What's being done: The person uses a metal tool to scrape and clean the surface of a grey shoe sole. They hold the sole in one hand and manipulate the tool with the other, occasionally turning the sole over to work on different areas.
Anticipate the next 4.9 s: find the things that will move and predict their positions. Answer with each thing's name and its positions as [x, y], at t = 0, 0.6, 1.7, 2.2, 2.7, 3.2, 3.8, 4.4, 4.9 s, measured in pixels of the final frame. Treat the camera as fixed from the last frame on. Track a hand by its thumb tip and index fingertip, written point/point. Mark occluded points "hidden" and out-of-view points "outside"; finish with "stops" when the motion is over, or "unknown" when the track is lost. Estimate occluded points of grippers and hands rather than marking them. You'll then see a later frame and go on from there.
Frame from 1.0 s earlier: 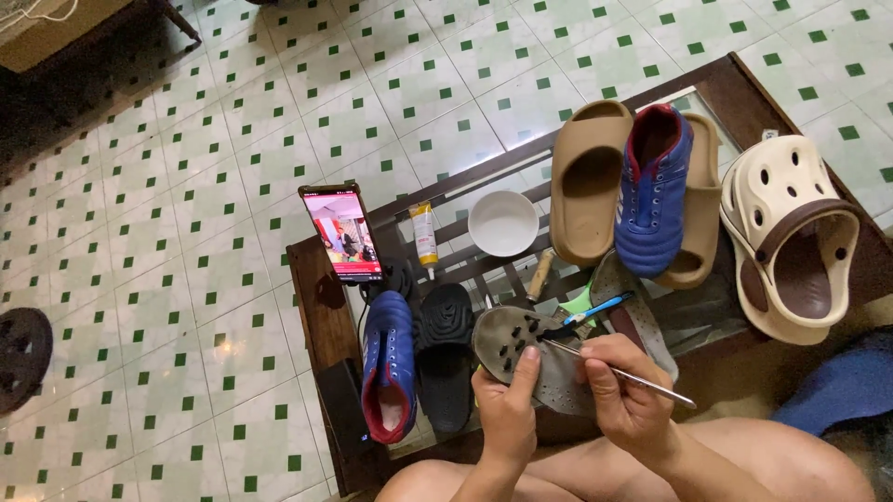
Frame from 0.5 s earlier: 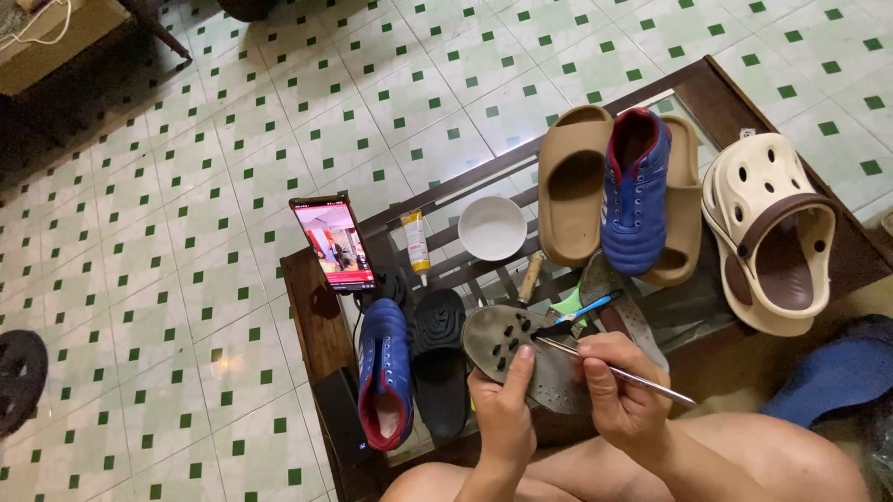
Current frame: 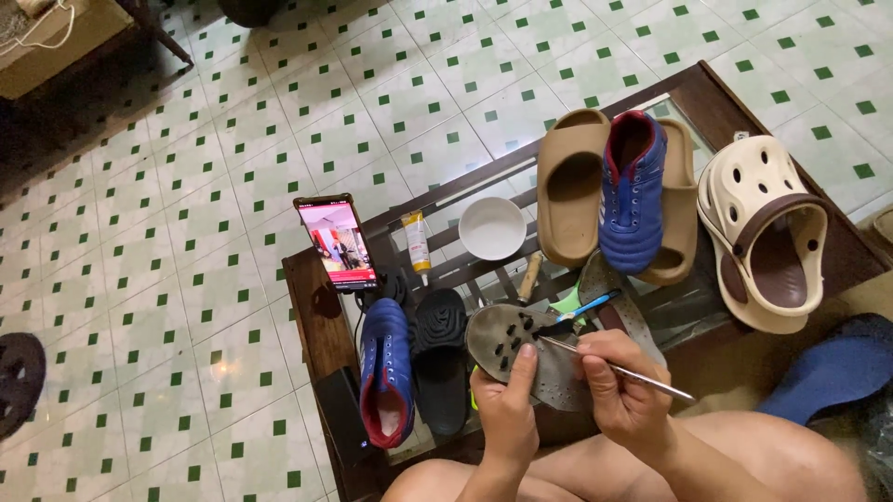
grey shoe sole: [536, 354] [529, 355] [514, 355] stops
thin metal scraping tool: [618, 368] [600, 373] [581, 365] stops
left hand: [526, 353]/[529, 347] [520, 354]/[523, 353] [505, 352]/[512, 352] stops
right hand: [586, 360]/[583, 352] [567, 365]/[565, 355] [555, 364]/[554, 350] [552, 363]/[551, 352] [553, 363]/[552, 351] [553, 363]/[552, 352] [556, 363]/[554, 353] [549, 363]/[550, 352] [557, 364]/[557, 353]

